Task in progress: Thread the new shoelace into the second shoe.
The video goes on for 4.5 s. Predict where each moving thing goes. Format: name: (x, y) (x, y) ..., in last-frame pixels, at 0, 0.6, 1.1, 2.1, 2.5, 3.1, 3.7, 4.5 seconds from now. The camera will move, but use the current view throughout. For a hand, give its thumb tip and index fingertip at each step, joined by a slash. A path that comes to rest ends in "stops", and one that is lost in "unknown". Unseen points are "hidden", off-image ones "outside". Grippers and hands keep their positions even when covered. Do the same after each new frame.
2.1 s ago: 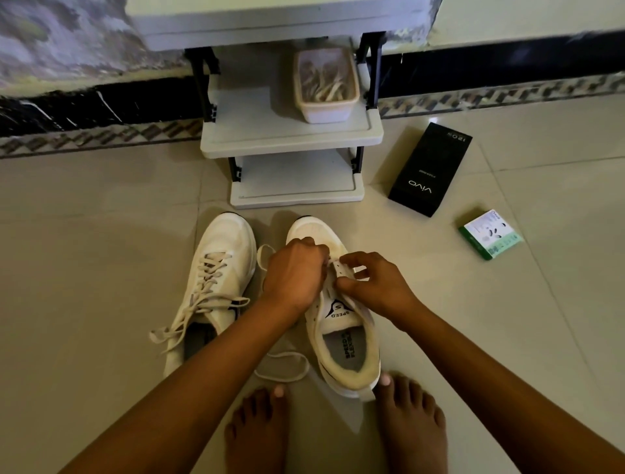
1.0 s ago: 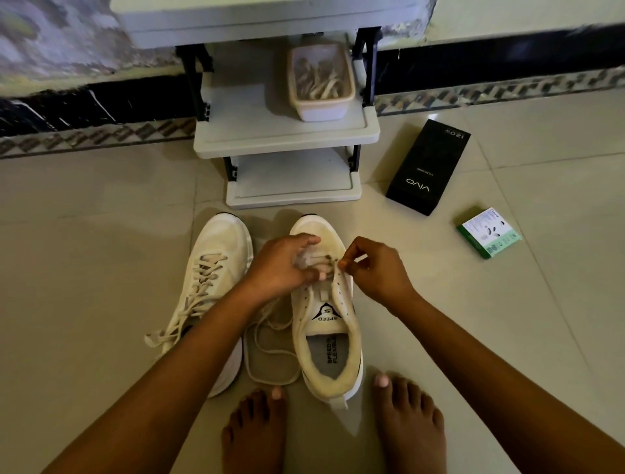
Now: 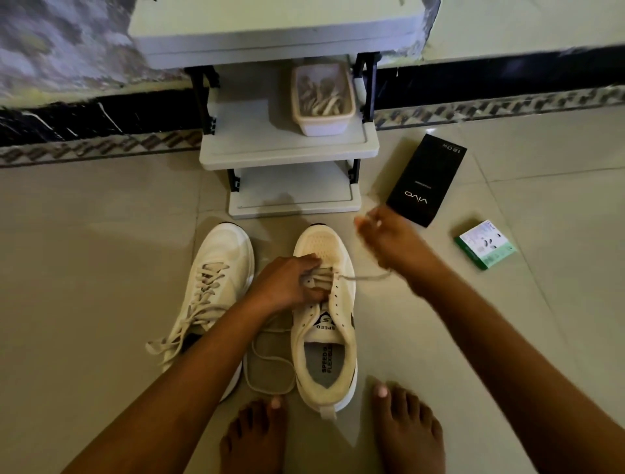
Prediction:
white shoelace: (361, 278) (389, 227) (340, 260) (340, 261) (355, 276) (337, 281) (328, 278) (384, 284)
left hand: (327, 293)/(321, 255) (329, 291)/(321, 255) (320, 285)/(316, 251) (292, 241)/(303, 252) (267, 231)/(280, 231) (307, 246)/(310, 244) (314, 251)/(317, 235) (298, 289)/(303, 278)
right hand: (357, 210)/(358, 226) (387, 180)/(373, 201) (341, 241)/(344, 261) (324, 196)/(339, 223) (355, 246)/(352, 255) (321, 249)/(312, 257) (320, 262)/(311, 258) (320, 278)/(319, 283)

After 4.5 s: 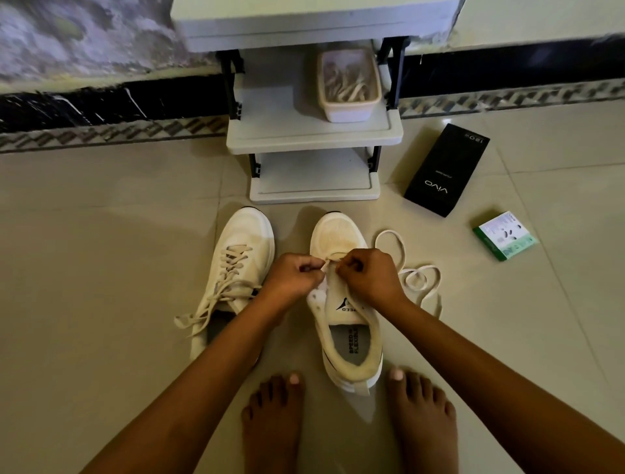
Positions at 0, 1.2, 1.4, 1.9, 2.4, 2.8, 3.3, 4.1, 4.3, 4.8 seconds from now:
white shoelace: (402, 271) (404, 272) (408, 271) (404, 267) (342, 263) (295, 214) (338, 258) (344, 254) (354, 261) (361, 267)
left hand: (318, 273)/(323, 262) (326, 263)/(326, 265) (317, 257)/(321, 260) (323, 258)/(315, 265) (326, 247)/(319, 234) (260, 152)/(258, 169) (325, 246)/(324, 252) (330, 244)/(336, 244) (346, 256)/(355, 255) (356, 257)/(357, 253)
right hand: (339, 263)/(338, 267) (338, 265)/(338, 273) (329, 271)/(336, 250) (333, 277)/(342, 238) (335, 275)/(346, 239) (332, 275)/(345, 240) (333, 277)/(345, 241) (359, 261)/(357, 263) (370, 264)/(361, 268) (372, 265)/(359, 265)

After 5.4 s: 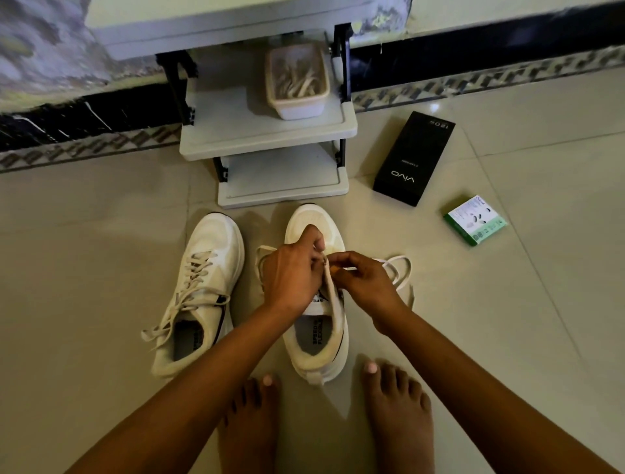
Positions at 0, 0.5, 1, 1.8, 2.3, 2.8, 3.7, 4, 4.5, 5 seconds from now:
white sneaker: (320, 295) (313, 288) (312, 290) (311, 291) (311, 291) stops
white shoelace: (391, 269) (320, 249) (315, 251) (358, 258) (315, 254) (322, 257) (348, 261) (353, 273) (331, 229) (319, 246)
left hand: (323, 255)/(322, 244) (314, 264)/(314, 227) (315, 270)/(310, 235) (316, 275)/(310, 240) (317, 276)/(311, 241) (314, 275)/(309, 238) (315, 281)/(305, 238) (315, 279)/(307, 237) (338, 237)/(344, 246) (241, 217)/(249, 225)
right hand: (333, 266)/(325, 259) (334, 249)/(335, 251) (330, 253)/(330, 250) (337, 214)/(328, 223) (327, 249)/(332, 255) (324, 260)/(332, 259) (336, 260)/(340, 254) (342, 231)/(339, 237) (356, 146)/(327, 148) (375, 227)/(385, 224)

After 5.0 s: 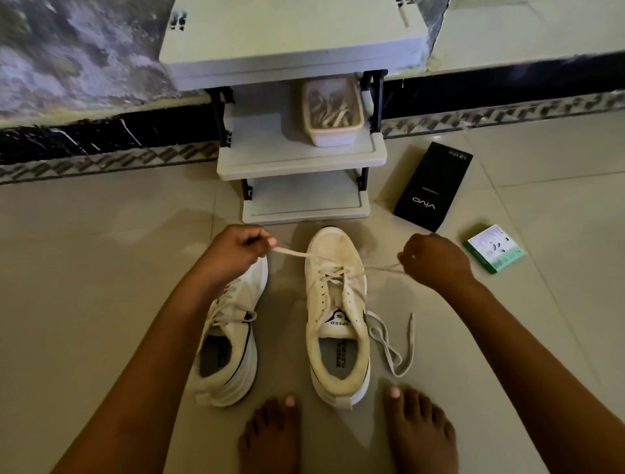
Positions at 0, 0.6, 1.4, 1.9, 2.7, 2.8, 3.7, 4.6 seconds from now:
white shoelace: (347, 268) (335, 270) (332, 274) (327, 278) (383, 277) (385, 277) (298, 261) (317, 281)
left hand: (274, 237)/(283, 245) (320, 252)/(321, 247) (325, 284)/(317, 265) (305, 288)/(317, 284) (310, 283)/(318, 285) (311, 279)/(315, 283) (278, 202)/(300, 231) (299, 266)/(299, 244)
right hand: (401, 251)/(409, 248) (339, 255)/(337, 261) (340, 264)/(336, 266) (333, 279)/(330, 279) (324, 281)/(324, 287) (325, 282)/(326, 275) (326, 299)/(334, 257) (327, 307)/(334, 260)

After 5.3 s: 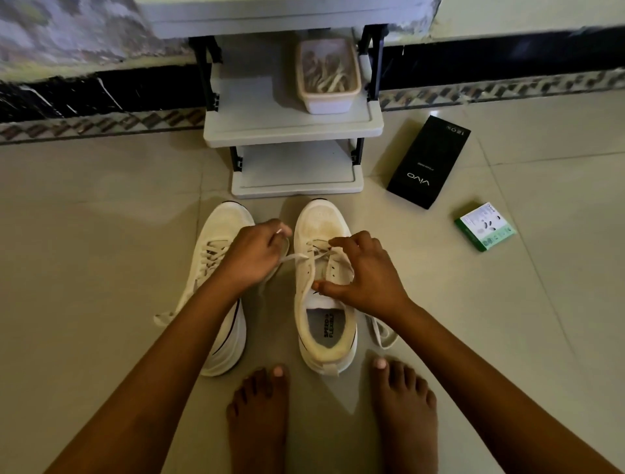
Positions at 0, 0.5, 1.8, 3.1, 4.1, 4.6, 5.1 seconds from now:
white shoelace: (305, 255) (364, 304) (359, 288) (360, 297) (379, 323) (378, 289) (346, 212)
left hand: (280, 228)/(293, 226) (323, 259)/(331, 255) (330, 277)/(322, 228) (324, 301)/(314, 241) (331, 296)/(316, 240) (331, 296)/(315, 240) (356, 240)/(362, 231)
right hand: (313, 279)/(330, 235) (350, 263)/(341, 266) (359, 247)/(352, 249) (344, 250)/(342, 258) (367, 306)/(382, 300) (367, 226)/(359, 231) (393, 138)/(341, 148)

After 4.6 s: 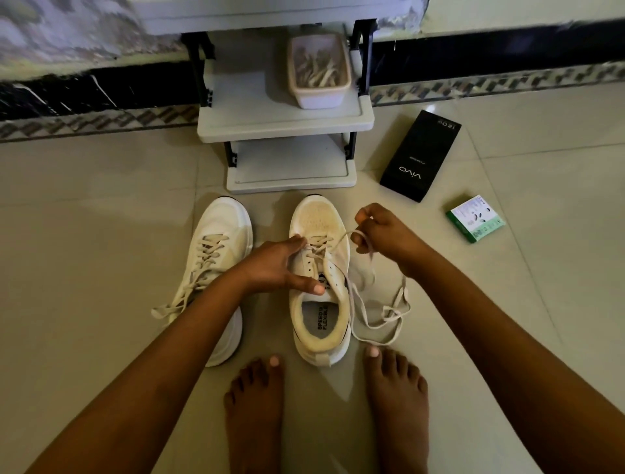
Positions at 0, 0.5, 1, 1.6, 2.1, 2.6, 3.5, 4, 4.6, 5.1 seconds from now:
white shoelace: (369, 279) (336, 203) (332, 232) (306, 248) (310, 249) (315, 248) (357, 244) (359, 244) (298, 252) (272, 230)
left hand: (324, 286)/(309, 232) (346, 230)/(352, 222) (273, 219)/(278, 234) (292, 238)/(308, 241) (310, 251)/(314, 238) (324, 280)/(310, 249) (292, 269)/(302, 256) (297, 257)/(304, 256) (275, 207)/(281, 209) (232, 179)/(240, 184)
right hand: (359, 218)/(351, 222) (379, 129)/(331, 140) (381, 191)/(369, 204) (305, 247)/(301, 232) (312, 248)/(308, 246) (322, 250)/(321, 252) (311, 254)/(315, 257) (312, 255)/(311, 256) (308, 269)/(317, 232) (309, 269)/(316, 235)

